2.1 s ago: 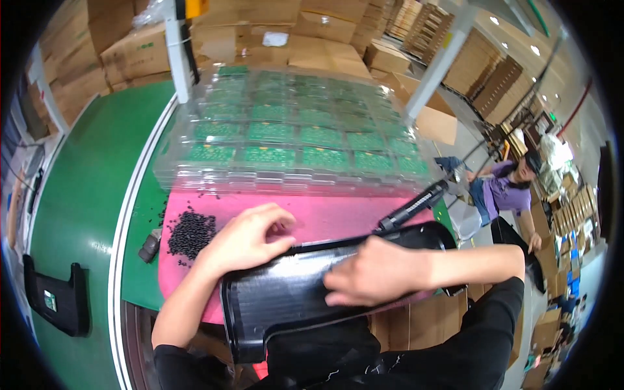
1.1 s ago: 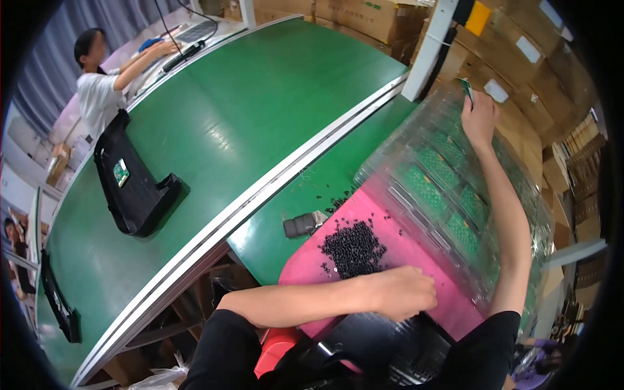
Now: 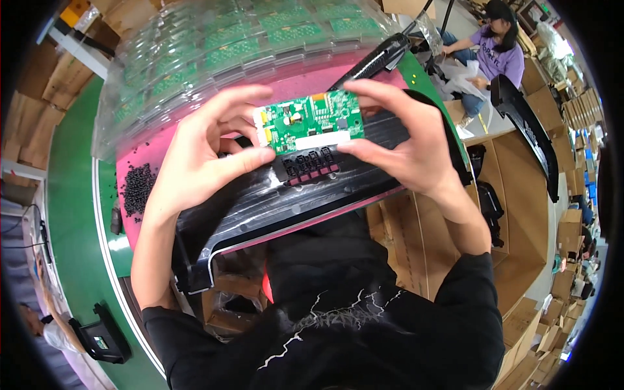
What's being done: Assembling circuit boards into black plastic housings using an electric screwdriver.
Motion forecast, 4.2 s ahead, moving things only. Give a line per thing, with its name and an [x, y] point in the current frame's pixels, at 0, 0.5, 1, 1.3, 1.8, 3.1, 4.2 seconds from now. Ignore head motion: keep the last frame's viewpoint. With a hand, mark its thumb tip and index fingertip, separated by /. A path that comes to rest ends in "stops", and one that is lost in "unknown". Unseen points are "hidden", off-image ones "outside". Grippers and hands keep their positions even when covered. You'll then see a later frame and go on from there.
green circuit board: [309, 123] [311, 161] [306, 165] stops
black electric screwdriver: [372, 62] [372, 62] [372, 62] [372, 62] [372, 62] [413, 126] [421, 76]
left hand: [271, 156]/[271, 100] [282, 195]/[283, 153] [277, 197]/[278, 157] [277, 189]/[271, 146] [152, 141]/[143, 142] [260, 152]/[263, 142] [265, 180]/[292, 166]
right hand: [345, 147]/[347, 89] [341, 177]/[335, 138] [343, 178]/[335, 138] [350, 179]/[337, 130] [434, 48]/[439, 37] [574, 191]/[467, 40] [423, 60]/[355, 65]

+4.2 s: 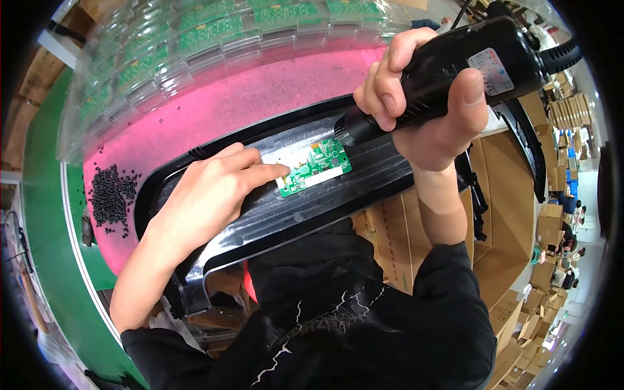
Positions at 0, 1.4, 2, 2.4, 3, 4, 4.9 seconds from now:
black electric screwdriver: [444, 78] [421, 144] [384, 71] [369, 59] [407, 182] [378, 177] [452, 132]
left hand: [250, 186]/[282, 170] [259, 175]/[257, 159] [238, 138]/[216, 144] [249, 159]/[242, 149] [264, 191]/[263, 179] [262, 178]/[254, 164] [260, 185]/[260, 168]
right hand: [489, 78]/[383, 59] [580, 255]/[495, 91] [478, 60]/[293, 61] [340, 84]/[256, 83] [519, 319]/[476, 197] [489, 322]/[333, 173] [551, 177]/[438, 92]

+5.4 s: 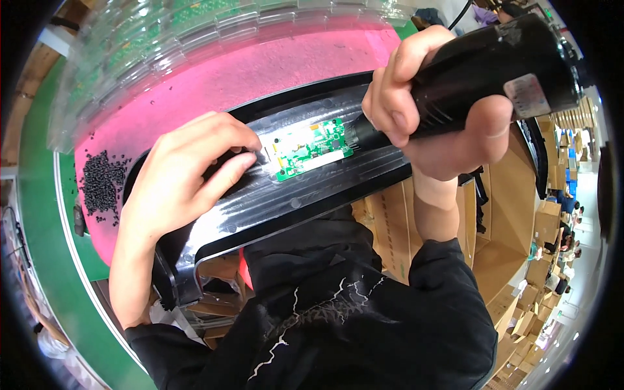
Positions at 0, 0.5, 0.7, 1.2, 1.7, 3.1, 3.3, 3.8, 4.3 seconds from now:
black plastic housing: [288, 166] [276, 166] [269, 170] [85, 235] outside stops
green circuit board: [310, 149] [320, 147] [318, 151] [84, 222] [78, 350] hidden hidden hidden hidden
black electric screwdriver: [463, 83] [417, 52] [352, 34] stops
clear plastic tray: [215, 24] [215, 24] [215, 24] [215, 24] [160, 18] hidden hidden [494, 382] hidden
left hand: [241, 160]/[246, 144] [167, 251]/[166, 262] [180, 280]/[217, 274] [131, 382]/[114, 342] [113, 371]/[101, 340] [344, 176]/[343, 184] [347, 189]/[345, 195] [363, 191]/[361, 198] [296, 182]/[299, 189]
right hand: [536, 127]/[384, 66] [462, 26]/[441, 25] [448, 40]/[431, 26] [479, 85]/[483, 67] [308, 16]/outside unknown

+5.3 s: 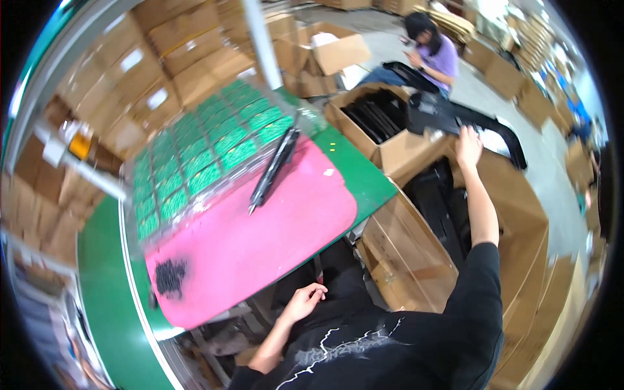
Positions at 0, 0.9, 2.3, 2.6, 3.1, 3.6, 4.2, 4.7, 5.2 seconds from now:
black electric screwdriver: [275, 166] [275, 166] [275, 166] [275, 166] [275, 166] [275, 166] [275, 166] [240, 160] [255, 160]
black plastic housing: [466, 125] [274, 243] [286, 243] stops
green circuit board: [237, 154] [237, 154] [232, 193] [264, 213] [274, 231] [274, 231] [274, 231] [273, 232] [260, 232]
left hand: [320, 292]/[324, 291] [228, 239]/[224, 229] [223, 232]/[213, 201] [246, 241]/[244, 217] [256, 252]/[254, 232] [257, 251]/[255, 231] [258, 247]/[256, 222] [258, 245]/[255, 222] [250, 234]/[246, 224]
right hand: [457, 140]/[459, 126] [256, 203]/[247, 191] [229, 206]/[222, 158] [278, 212]/[271, 181] [301, 234]/[287, 211] [302, 233]/[286, 210] [291, 149]/[302, 111] [230, 161]/[232, 148] [251, 147]/[237, 141]

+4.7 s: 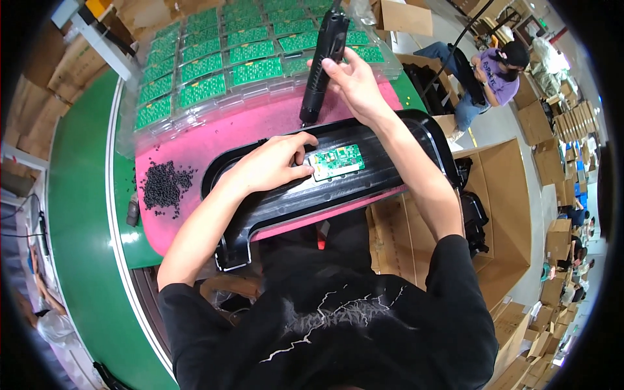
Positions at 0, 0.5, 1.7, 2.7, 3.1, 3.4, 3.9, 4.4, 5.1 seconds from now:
black electric screwdriver: [325, 66] [381, 77] [442, 147] [439, 165] [446, 118] [418, 107] [401, 94] [409, 95] [419, 100]
left hand: [309, 170]/[313, 143] [323, 155]/[316, 141] [319, 180]/[319, 172] [322, 171]/[324, 159] [315, 162]/[317, 152] [318, 178]/[316, 169] [314, 178]/[312, 173] [316, 180]/[314, 174] [317, 176]/[314, 169]
right hand: [322, 61]/[322, 50] [407, 63]/[382, 46] [465, 140]/[430, 106] [487, 179]/[448, 122] [419, 113]/[410, 91] [391, 98]/[391, 88] [365, 93]/[367, 84] [380, 85]/[378, 74] [390, 91]/[389, 82]

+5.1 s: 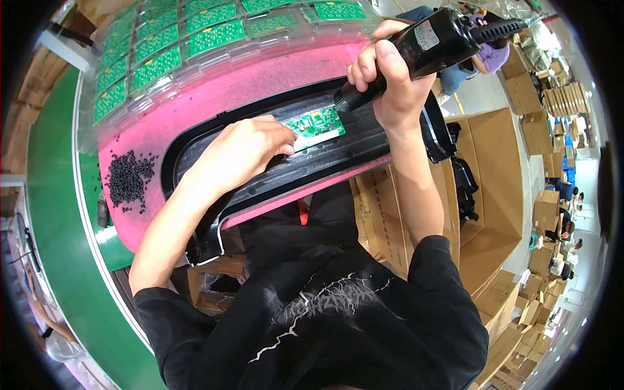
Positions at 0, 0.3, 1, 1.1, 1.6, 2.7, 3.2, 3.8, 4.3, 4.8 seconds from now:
black electric screwdriver: [409, 57] [407, 59] [395, 53] [397, 51] [394, 55] [434, 111] [428, 121] [438, 117] [432, 128] [442, 122]
left hand: [288, 150]/[285, 142] [288, 150]/[283, 142] [287, 146]/[284, 139] [287, 144]/[284, 136] [287, 147]/[284, 139] [293, 140]/[293, 129] [294, 147]/[290, 135] [281, 129]/[284, 119] [288, 141]/[296, 137] [287, 137]/[291, 131]
right hand: [373, 44]/[371, 35] [372, 44]/[370, 36] [359, 43]/[357, 31] [358, 43]/[356, 32] [357, 46]/[354, 38] [517, 134]/[453, 54] [514, 178]/[454, 75] [479, 150]/[405, 54] [511, 168]/[461, 87] [507, 167]/[458, 78]

